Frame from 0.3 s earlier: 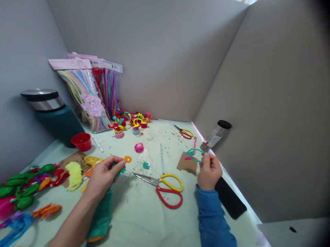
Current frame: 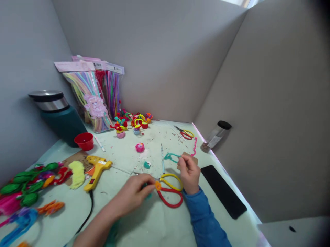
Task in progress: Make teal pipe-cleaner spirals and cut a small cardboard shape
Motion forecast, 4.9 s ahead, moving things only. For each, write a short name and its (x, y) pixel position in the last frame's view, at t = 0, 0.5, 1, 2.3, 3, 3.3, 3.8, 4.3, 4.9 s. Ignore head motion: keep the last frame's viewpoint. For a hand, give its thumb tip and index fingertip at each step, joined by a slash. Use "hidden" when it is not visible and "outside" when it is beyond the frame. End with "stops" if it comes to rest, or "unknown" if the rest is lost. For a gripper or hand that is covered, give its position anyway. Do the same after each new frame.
bundle of teal pipe cleaners on an orange stem: (117, 226) (146, 215) (165, 196) (202, 156) stops
long teal pipe cleaner: (172, 157) (177, 151) (177, 151) (155, 178) (162, 187) (163, 186) (159, 187) (172, 189) (157, 163)
left hand: (155, 184)/(156, 188) (171, 177)/(172, 181) (157, 158)/(161, 160) (158, 165)/(158, 163) (165, 173)/(164, 173) (163, 173)/(163, 169) (160, 178)/(163, 169) (166, 185)/(167, 175) (136, 154)/(137, 154)
right hand: (182, 159)/(181, 158) (180, 162)/(173, 162) (165, 188)/(166, 191) (164, 182)/(162, 183) (212, 184)/(222, 174) (213, 183)/(223, 177) (162, 182)/(160, 176) (184, 165)/(183, 168) (183, 150)/(183, 155)

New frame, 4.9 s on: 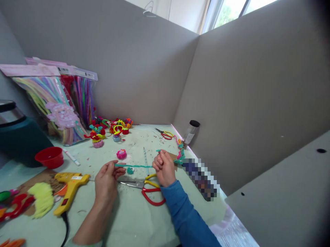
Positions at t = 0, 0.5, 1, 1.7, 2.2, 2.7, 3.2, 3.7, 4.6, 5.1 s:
long teal pipe cleaner: (139, 166) (114, 191) (136, 203) (111, 219) (125, 205) (127, 205) (148, 166) (154, 165) (172, 163) (157, 179)
left hand: (117, 161)/(118, 161) (90, 160)/(89, 158) (134, 167)/(134, 158) (133, 166)/(131, 173) (138, 169)/(139, 174) (137, 166)/(139, 170) (142, 174)/(144, 180) (142, 179)/(146, 184) (141, 174)/(144, 181) (133, 164)/(133, 168)
right hand: (162, 149)/(163, 154) (169, 142)/(169, 147) (132, 165)/(131, 168) (136, 165)/(134, 168) (146, 156)/(145, 158) (138, 160)/(137, 162) (164, 145)/(165, 147) (173, 143)/(173, 145) (161, 147)/(161, 149) (136, 173)/(136, 175)

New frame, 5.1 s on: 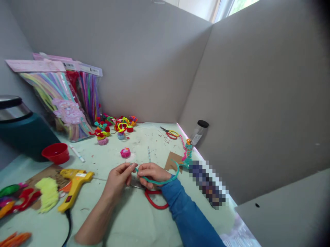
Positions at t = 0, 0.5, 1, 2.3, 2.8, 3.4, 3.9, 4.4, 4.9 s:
long teal pipe cleaner: (161, 183) (160, 184) (152, 180) (135, 170) (128, 165) (131, 158) (140, 154) (141, 208) (146, 210)
left hand: (136, 165)/(137, 168) (133, 164)/(133, 173) (119, 159)/(119, 163) (133, 164)/(133, 172) (125, 161)/(124, 167) (114, 158)/(113, 161) (114, 158)/(115, 162) (132, 164)/(132, 166) (133, 164)/(132, 168)
right hand: (138, 174)/(139, 176) (137, 173)/(140, 175) (138, 173)/(141, 175) (139, 173)/(141, 174) (145, 170)/(148, 172) (156, 157)/(158, 160) (174, 144)/(174, 146) (134, 171)/(138, 178) (134, 172)/(137, 176)

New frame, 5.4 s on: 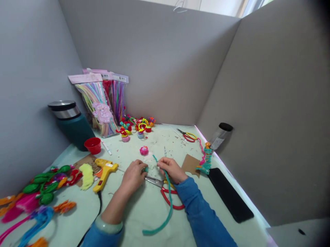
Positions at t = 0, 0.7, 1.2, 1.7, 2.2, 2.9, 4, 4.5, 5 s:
long teal pipe cleaner: (171, 204) (168, 192) (167, 192) (167, 192) (167, 191) (167, 191) (167, 192) (166, 192) (166, 189)
small teal pipe-cleaner spiral: (146, 169) (156, 158) (157, 159) (157, 160) (155, 161) (152, 156) (154, 160) stops
left hand: (145, 172)/(148, 168) (158, 159)/(155, 156) (158, 159)/(156, 159) (158, 161)/(156, 160) (159, 163)/(157, 159) (154, 157)/(153, 156) (159, 160)/(157, 161) stops
right hand: (157, 163)/(159, 167) (158, 161)/(159, 161) (158, 160)/(161, 164) (157, 161)/(160, 164) (158, 159)/(160, 163) (159, 158)/(160, 160) (158, 159)/(161, 165) (159, 160)/(158, 162) (160, 160)/(160, 162)

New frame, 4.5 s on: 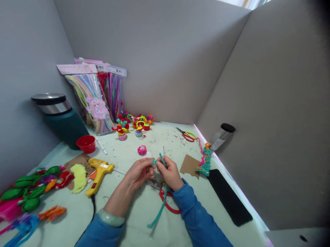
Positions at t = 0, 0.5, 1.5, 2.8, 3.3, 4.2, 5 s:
long teal pipe cleaner: (166, 196) (165, 194) (165, 195) (165, 194) (180, 183) (187, 154) (187, 158)
left hand: (155, 161)/(155, 163) (157, 160)/(156, 161) (157, 161)/(155, 162) (154, 159)/(153, 156) (153, 159)/(149, 159) (157, 161)/(154, 160) (158, 162)/(156, 158)
right hand: (158, 162)/(158, 164) (159, 161)/(159, 164) (158, 162)/(158, 164) (163, 157)/(160, 156) (168, 157)/(167, 152) (168, 155)/(164, 156) (161, 160)/(159, 160)

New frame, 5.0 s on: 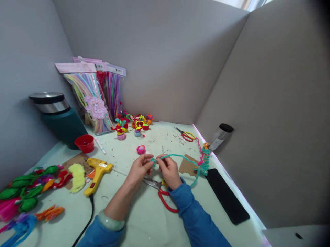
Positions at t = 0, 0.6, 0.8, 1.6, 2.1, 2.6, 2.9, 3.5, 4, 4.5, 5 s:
long teal pipe cleaner: (186, 158) (186, 155) (185, 155) (183, 153) (185, 151) (187, 159) (185, 155) (183, 151) (184, 147) (176, 146) (181, 175)
right hand: (159, 159)/(158, 160) (161, 158)/(159, 161) (163, 158)/(161, 160) (159, 159)/(159, 164) (159, 159)/(159, 164) (158, 161)/(159, 167) (157, 161)/(159, 168) (158, 160)/(161, 167) (159, 159)/(161, 167) (162, 158)/(162, 160) (160, 161)/(156, 159)

